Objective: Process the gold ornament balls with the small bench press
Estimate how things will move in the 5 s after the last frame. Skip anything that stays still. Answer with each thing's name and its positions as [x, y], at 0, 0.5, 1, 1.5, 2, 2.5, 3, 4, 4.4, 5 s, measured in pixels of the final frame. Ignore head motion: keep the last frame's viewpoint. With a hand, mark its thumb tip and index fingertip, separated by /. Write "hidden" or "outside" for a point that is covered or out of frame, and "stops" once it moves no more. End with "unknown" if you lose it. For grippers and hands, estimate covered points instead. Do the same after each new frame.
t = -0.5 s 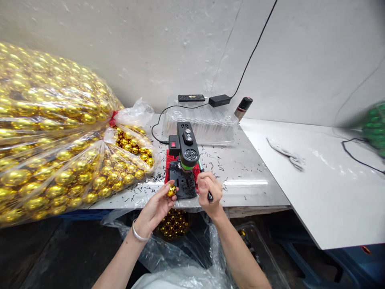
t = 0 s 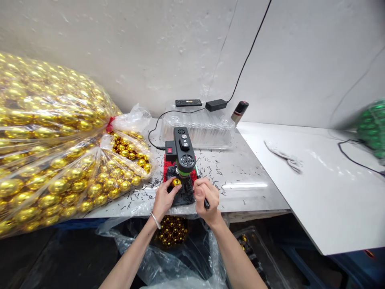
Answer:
black press lever handle: [206, 202] [205, 204] [202, 205] [212, 196] [209, 199] [208, 201] [206, 201] [207, 202] [207, 202] [211, 197]
gold ornament ball: hidden hidden hidden hidden hidden hidden [147, 159] [164, 188] [160, 187] [171, 181]
gold ornament ball: hidden hidden hidden hidden hidden hidden hidden [153, 201] [152, 198] [166, 196]
left hand: [180, 185]/[177, 178] [185, 188]/[182, 179] [186, 188]/[183, 180] [182, 193]/[179, 183] [178, 219]/[181, 211] [154, 169]/[150, 166] [153, 165]/[149, 161] [161, 185]/[165, 184] [158, 183]/[163, 182] [177, 182]/[173, 176]
right hand: [198, 188]/[194, 197] [199, 191]/[194, 199] [199, 198]/[192, 200] [202, 183]/[198, 195] [201, 183]/[197, 196] [200, 185]/[196, 197] [199, 187]/[196, 199] [200, 187]/[196, 199] [200, 187]/[196, 199] [202, 180]/[198, 194]

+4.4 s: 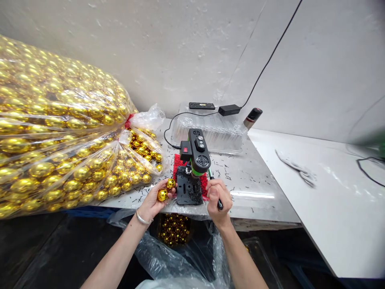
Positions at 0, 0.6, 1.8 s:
gold ornament ball: [171, 185] [182, 180] [191, 185]
gold ornament ball: [162, 195] [176, 195] hidden
left hand: [169, 181]/[173, 180] [187, 181]/[184, 176] [196, 190]/[194, 184]
right hand: [213, 189]/[208, 200] [217, 182]/[212, 195] [210, 198]/[203, 201]

